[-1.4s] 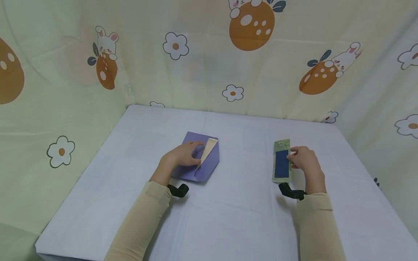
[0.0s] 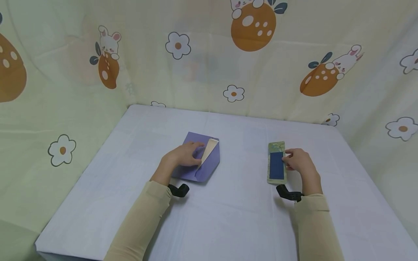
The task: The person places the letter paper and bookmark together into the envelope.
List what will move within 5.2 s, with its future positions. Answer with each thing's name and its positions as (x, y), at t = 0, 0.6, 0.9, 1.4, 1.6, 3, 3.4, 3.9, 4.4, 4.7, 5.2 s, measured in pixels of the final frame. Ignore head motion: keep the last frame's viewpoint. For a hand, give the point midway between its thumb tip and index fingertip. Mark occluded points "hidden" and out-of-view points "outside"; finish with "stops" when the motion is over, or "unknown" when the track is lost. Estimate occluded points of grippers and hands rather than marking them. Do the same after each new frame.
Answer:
green letter paper with blue bookmark: (276, 163) (276, 162) (276, 163) (275, 162) (276, 162) (271, 158) (270, 158) (269, 156) stops
right hand: (289, 155) (288, 154) (288, 153) (287, 153) (287, 152) (284, 149) (283, 149) (282, 147) stops

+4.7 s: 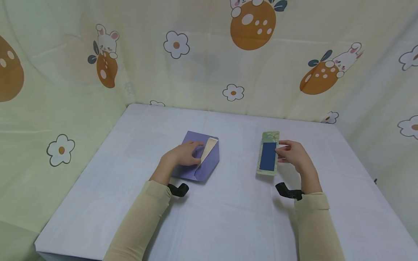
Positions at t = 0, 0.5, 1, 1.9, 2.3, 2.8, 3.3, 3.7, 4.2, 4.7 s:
green letter paper with blue bookmark: (268, 154) (266, 154) (265, 155) (263, 155) (262, 156) (261, 156) stops
right hand: (282, 145) (280, 145) (279, 145) (277, 145) (276, 145) (275, 146) (273, 146) stops

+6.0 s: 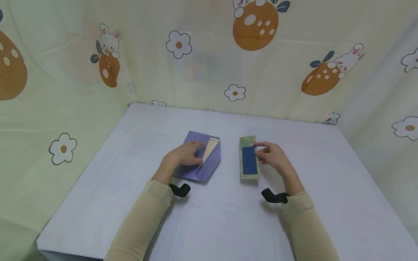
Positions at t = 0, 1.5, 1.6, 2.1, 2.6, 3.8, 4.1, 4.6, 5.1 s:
green letter paper with blue bookmark: (249, 158) (231, 160) (233, 160) (230, 161) (230, 161) (217, 162) (215, 163) (213, 160) (212, 161)
right hand: (260, 148) (241, 154) (242, 153) (241, 152) (241, 153) (230, 154) stops

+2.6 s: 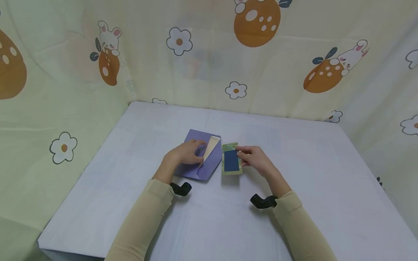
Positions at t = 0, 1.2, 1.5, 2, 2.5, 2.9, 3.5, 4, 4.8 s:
green letter paper with blue bookmark: (231, 159) (218, 161) (216, 161) (214, 159) (213, 160) (212, 159) (211, 159) stops
right hand: (242, 151) (231, 152) (230, 150) (231, 149) (229, 150) (228, 150) (229, 148) (227, 145) (226, 145)

